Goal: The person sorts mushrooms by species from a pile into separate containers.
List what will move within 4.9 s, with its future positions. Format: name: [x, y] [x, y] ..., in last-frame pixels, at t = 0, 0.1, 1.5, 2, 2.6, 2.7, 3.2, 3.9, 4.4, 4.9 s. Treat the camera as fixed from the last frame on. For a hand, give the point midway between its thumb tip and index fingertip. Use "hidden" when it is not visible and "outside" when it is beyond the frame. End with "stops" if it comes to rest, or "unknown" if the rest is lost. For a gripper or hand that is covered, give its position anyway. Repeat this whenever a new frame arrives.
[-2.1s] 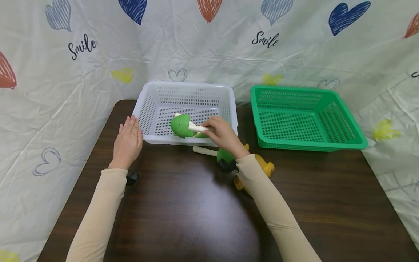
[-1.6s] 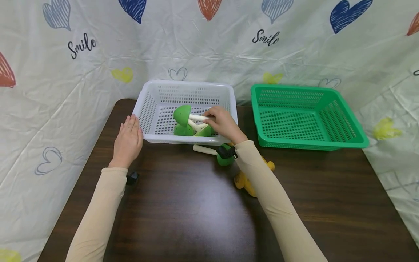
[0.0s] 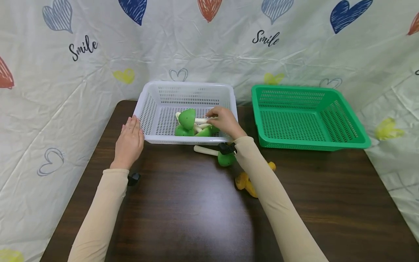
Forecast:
right hand: [212, 119] [212, 119] [233, 153] stops

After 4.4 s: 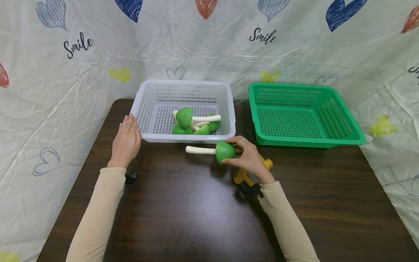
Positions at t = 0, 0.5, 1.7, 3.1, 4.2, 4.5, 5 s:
green-capped mushroom with white stem: [217, 151] [217, 150] [216, 136] [204, 113] [201, 123] stops
right hand: [229, 153] [229, 151] [229, 134] [216, 109] [216, 111] [218, 112] [236, 117]

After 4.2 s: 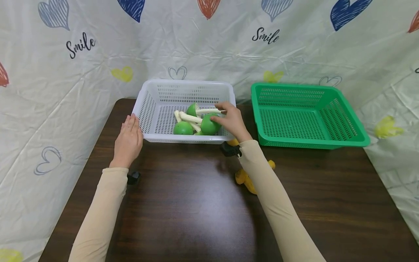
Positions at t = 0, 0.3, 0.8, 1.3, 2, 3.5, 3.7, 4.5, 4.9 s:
left hand: [143, 124] [143, 124] [143, 124] [143, 124] [143, 125] [142, 125] [142, 124] [143, 124] [212, 148]
right hand: [218, 111] [220, 112] [238, 118] [300, 123] [343, 136] [336, 141] [336, 140] stops

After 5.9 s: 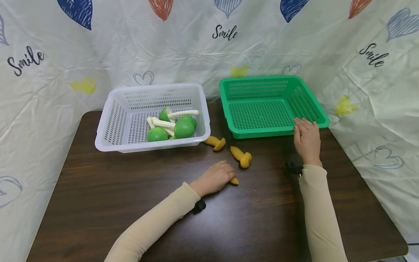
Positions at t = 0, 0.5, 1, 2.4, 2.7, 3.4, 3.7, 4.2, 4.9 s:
yellow mushroom with brownish cap: [230, 178] [230, 171] [232, 145] [251, 114] [251, 115] hidden hidden hidden [236, 117]
left hand: [238, 177] [238, 172] [244, 144] [262, 117] [261, 118] [256, 117] [253, 117] [252, 120] [254, 144]

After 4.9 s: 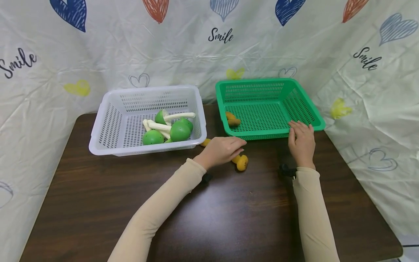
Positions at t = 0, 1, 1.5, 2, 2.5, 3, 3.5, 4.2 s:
left hand: [250, 147] [245, 158] stops

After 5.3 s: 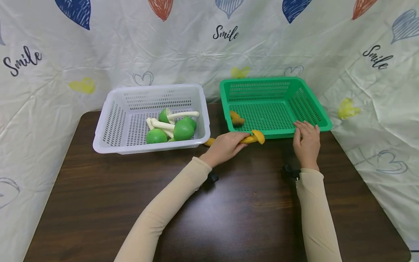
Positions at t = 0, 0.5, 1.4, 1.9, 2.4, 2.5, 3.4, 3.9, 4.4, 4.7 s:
yellow mushroom: [253, 138] [256, 132] [255, 129] [256, 128] [254, 126] [254, 125] [245, 130] [245, 130] [245, 130] hidden
left hand: [255, 141] [258, 135] [257, 131] [257, 129] [255, 127] [255, 126] [257, 123] [255, 123] [253, 128] [253, 135]

